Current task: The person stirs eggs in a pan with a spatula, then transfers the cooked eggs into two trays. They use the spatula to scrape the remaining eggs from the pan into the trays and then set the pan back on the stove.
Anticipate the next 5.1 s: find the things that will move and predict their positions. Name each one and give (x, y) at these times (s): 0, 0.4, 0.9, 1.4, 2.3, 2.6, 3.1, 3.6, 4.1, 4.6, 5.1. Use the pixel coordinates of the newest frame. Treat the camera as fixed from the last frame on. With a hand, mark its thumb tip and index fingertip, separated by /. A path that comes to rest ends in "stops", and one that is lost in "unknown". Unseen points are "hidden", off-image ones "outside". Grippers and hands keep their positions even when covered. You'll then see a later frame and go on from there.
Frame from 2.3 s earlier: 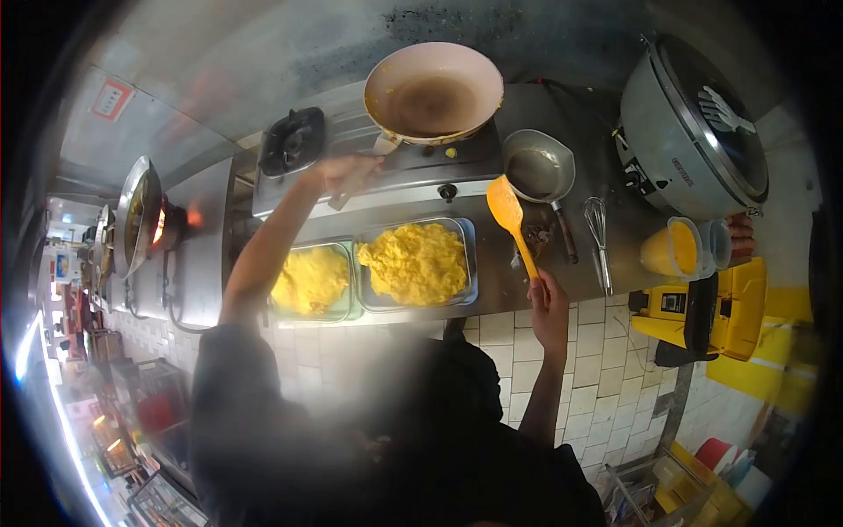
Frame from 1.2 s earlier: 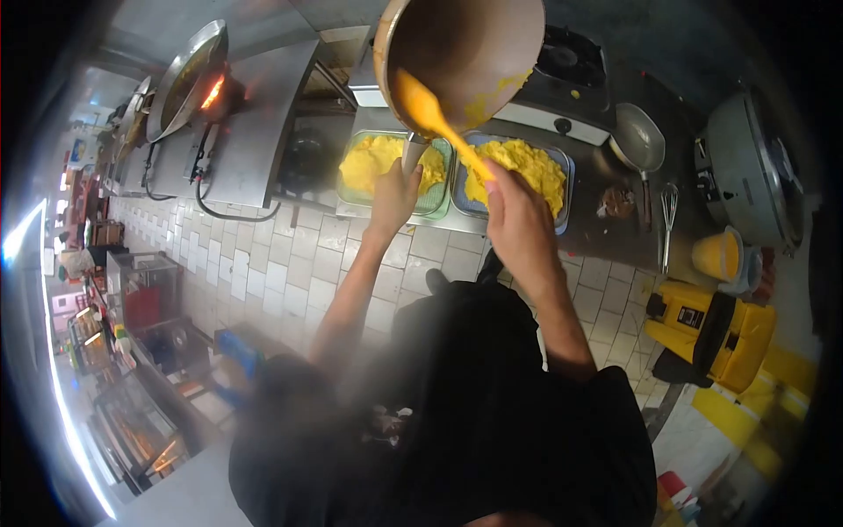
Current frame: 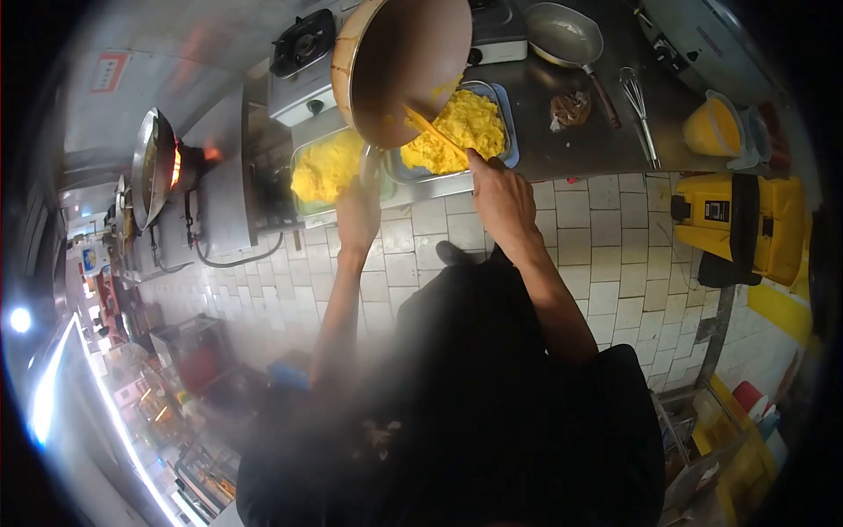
beige frying pan: (404, 63) (410, 71) (390, 76) (404, 85) (386, 89) (386, 87) (390, 24) (406, 30) (409, 52) (388, 53) (404, 57)
orange-yellow spatula: (439, 136) (436, 134) (417, 135) (402, 167) (427, 134) (463, 88) (363, 84) (391, 101) (390, 143) (409, 145) (474, 96)
left hand: (378, 179)/(369, 189) (371, 195)/(362, 201) (352, 197)/(340, 206) (356, 205)/(344, 214) (347, 211)/(336, 216) (345, 212)/(338, 217) (337, 156)/(326, 163) (350, 150)/(335, 153) (354, 168)/(340, 176) (349, 172)/(336, 182) (347, 178)/(336, 181)
right hand: (478, 177)/(470, 157) (470, 179)/(462, 155) (457, 176)/(452, 153) (442, 197)/(436, 172) (468, 173)/(465, 152) (494, 111)/(496, 101) (406, 89)/(407, 70) (426, 123)/(427, 114) (438, 185)/(433, 165) (443, 190)/(434, 165) (507, 141)/(500, 113)

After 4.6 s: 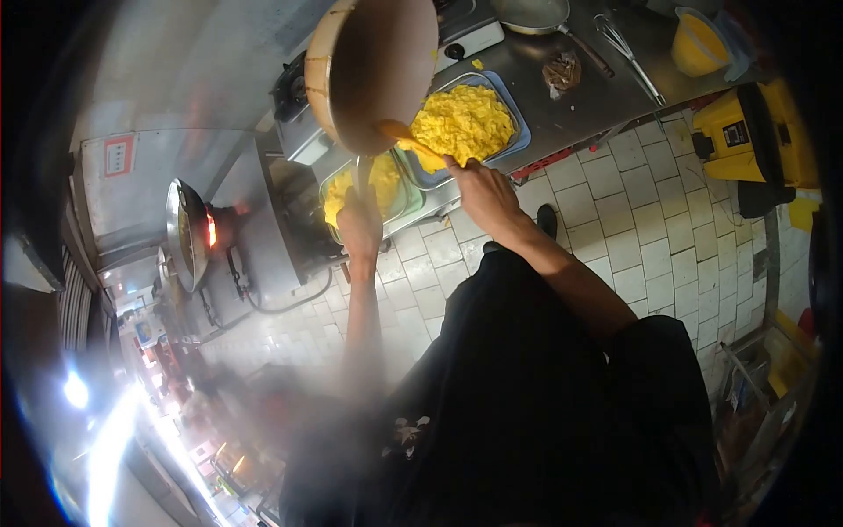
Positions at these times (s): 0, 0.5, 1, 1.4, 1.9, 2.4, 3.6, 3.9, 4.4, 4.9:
beige frying pan: (373, 70) (388, 69) (390, 61) (382, 59) (369, 51) (352, 59) (356, 36) (327, 79) (313, 125) (298, 135)
orange-yellow spatula: (419, 148) (464, 85) (470, 78) (449, 81) (461, 70) (439, 111) (314, 112) (347, 161) (311, 209) (302, 207)
left hand: (371, 187)/(362, 200) (371, 193)/(362, 200) (368, 190)/(359, 200) (365, 189)/(359, 196) (357, 187)/(352, 193) (366, 182)/(366, 195) (429, 146)/(432, 168) (436, 140)/(452, 160) (427, 170)/(433, 180) (409, 175)/(419, 183)
right hand: (463, 181)/(448, 160) (509, 117)/(493, 93) (529, 83)/(506, 70) (517, 75)/(484, 64) (524, 73)/(495, 66) (497, 97)/(476, 89) (355, 89)/(345, 81) (361, 139)/(369, 129) (324, 204)/(333, 198) (313, 205)/(320, 197)

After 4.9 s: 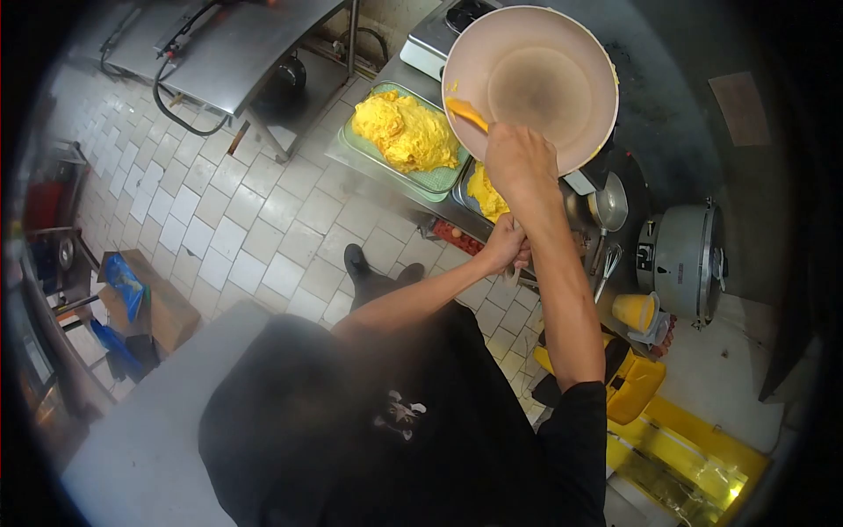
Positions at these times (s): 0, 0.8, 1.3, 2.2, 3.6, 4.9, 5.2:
beige frying pan: (529, 90) (526, 96) (521, 99) (537, 110) (610, 102) stops
orange-yellow spatula: (477, 120) (462, 108) (459, 129) hidden (619, 245) (601, 135) (603, 136)
left hand: (536, 217)/(534, 229) (532, 222)/(536, 229) (532, 224)/(531, 234) (539, 220)/(525, 242) (606, 149)/(600, 155) (468, 153)/(466, 167) (430, 201)/(427, 213)
right hand: (500, 142)/(498, 142) (487, 143)/(487, 136) (481, 153)/(481, 148) (455, 173)/(454, 160) (605, 273)/(603, 266) (592, 137)/(594, 140) (594, 139)/(594, 143)

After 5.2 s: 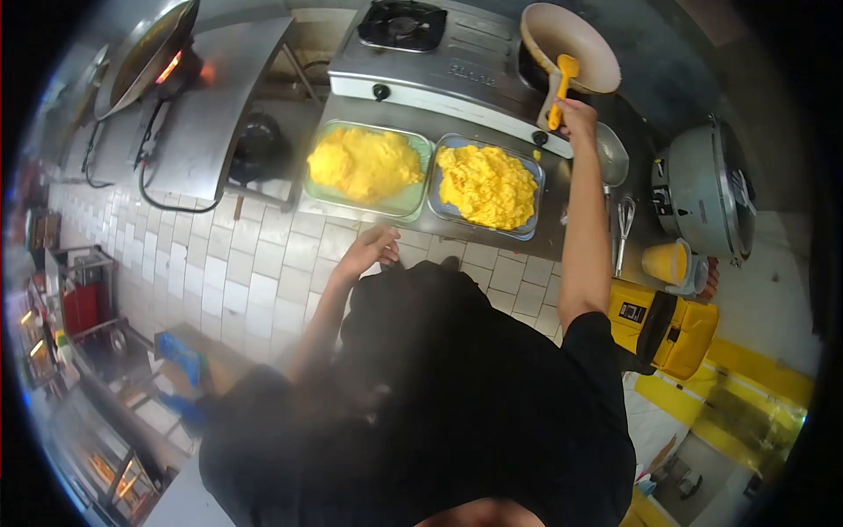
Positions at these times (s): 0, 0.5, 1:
left hand: (393, 230)/(398, 240) (313, 208)/(314, 208) (310, 195)/(306, 184)
right hand: (552, 98)/(557, 102) (527, 158)/(518, 176) (408, 210)/(414, 210)

